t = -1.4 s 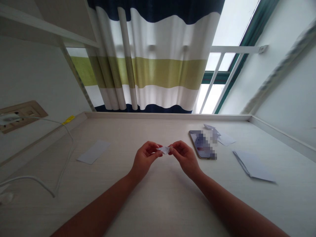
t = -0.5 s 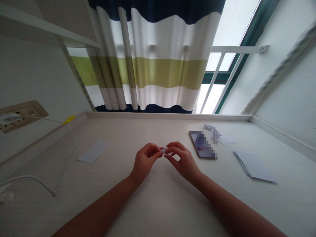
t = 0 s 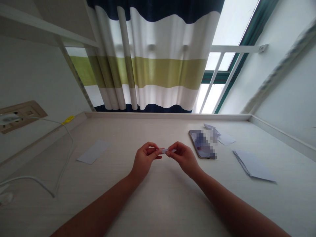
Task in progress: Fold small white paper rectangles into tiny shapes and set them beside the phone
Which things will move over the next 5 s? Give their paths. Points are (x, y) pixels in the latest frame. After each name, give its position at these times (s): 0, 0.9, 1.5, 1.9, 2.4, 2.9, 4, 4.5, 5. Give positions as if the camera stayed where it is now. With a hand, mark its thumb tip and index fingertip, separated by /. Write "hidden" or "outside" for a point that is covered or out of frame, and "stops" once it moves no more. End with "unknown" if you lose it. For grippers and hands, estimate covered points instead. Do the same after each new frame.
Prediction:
left hand: (163, 149)/(158, 150) (164, 152)/(161, 148) (164, 152)/(164, 154) (163, 151)/(164, 154) (163, 150)/(164, 150) (160, 147)/(164, 151) (167, 156)/(165, 152) (166, 155)/(163, 153) (164, 153)/(160, 154)
right hand: (166, 152)/(170, 153) (166, 153)/(170, 148) (165, 155)/(168, 148) (165, 155)/(169, 149) (167, 151)/(169, 153) (170, 146)/(168, 149) (166, 153)/(165, 147) (166, 152)/(164, 146) (166, 151)/(162, 147)

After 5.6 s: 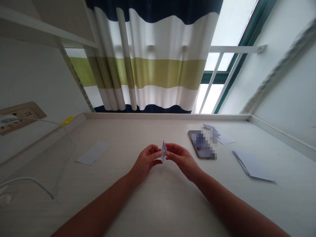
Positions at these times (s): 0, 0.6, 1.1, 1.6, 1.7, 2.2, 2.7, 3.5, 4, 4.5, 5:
small folded white paper boat: (163, 152) (163, 152) (163, 153) (163, 153) (163, 153) (163, 151) (163, 151) (169, 148) (188, 138) (233, 135) (233, 140)
left hand: (162, 152)/(158, 152) (161, 151)/(159, 153) (163, 153)/(161, 152) (162, 152)/(160, 152) (162, 152)/(160, 151) (161, 152)/(161, 151) (161, 152)/(160, 150) (162, 151)/(162, 149) (173, 139)/(173, 137) (219, 135)/(218, 135) (225, 134)/(225, 133)
right hand: (166, 154)/(164, 146) (168, 152)/(166, 147) (167, 153)/(162, 149) (168, 152)/(164, 147) (168, 152)/(164, 147) (168, 152)/(164, 146) (169, 150)/(165, 147) (171, 148)/(169, 146) (182, 137)/(180, 137) (223, 134)/(224, 136) (228, 140)/(228, 140)

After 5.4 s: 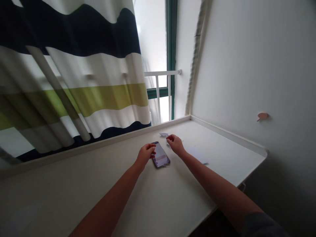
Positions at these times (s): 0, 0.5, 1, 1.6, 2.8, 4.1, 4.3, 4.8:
white paper rectangle: outside outside (0, 236) outside (103, 176) (113, 185) stops
left hand: (155, 148)/(157, 147) (90, 180)/(94, 178) (12, 234)/(18, 224) outside (99, 174)/(101, 173) (114, 185)/(116, 171) stops
right hand: (168, 140)/(166, 140) (105, 179)/(106, 179) (61, 213)/(65, 213) (61, 221)/(66, 220) (111, 170)/(117, 168) (118, 179)/(121, 174) (119, 180)/(122, 174) (119, 181)/(120, 171)

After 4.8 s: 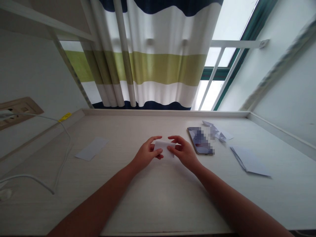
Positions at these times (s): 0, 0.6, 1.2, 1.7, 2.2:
left hand: (164, 150)/(161, 138) (162, 146)/(161, 149) (164, 148)/(164, 151) (164, 148)/(163, 150) (162, 146)/(161, 150)
right hand: (168, 148)/(168, 140) (164, 151)/(165, 148) (166, 146)/(168, 147) stops

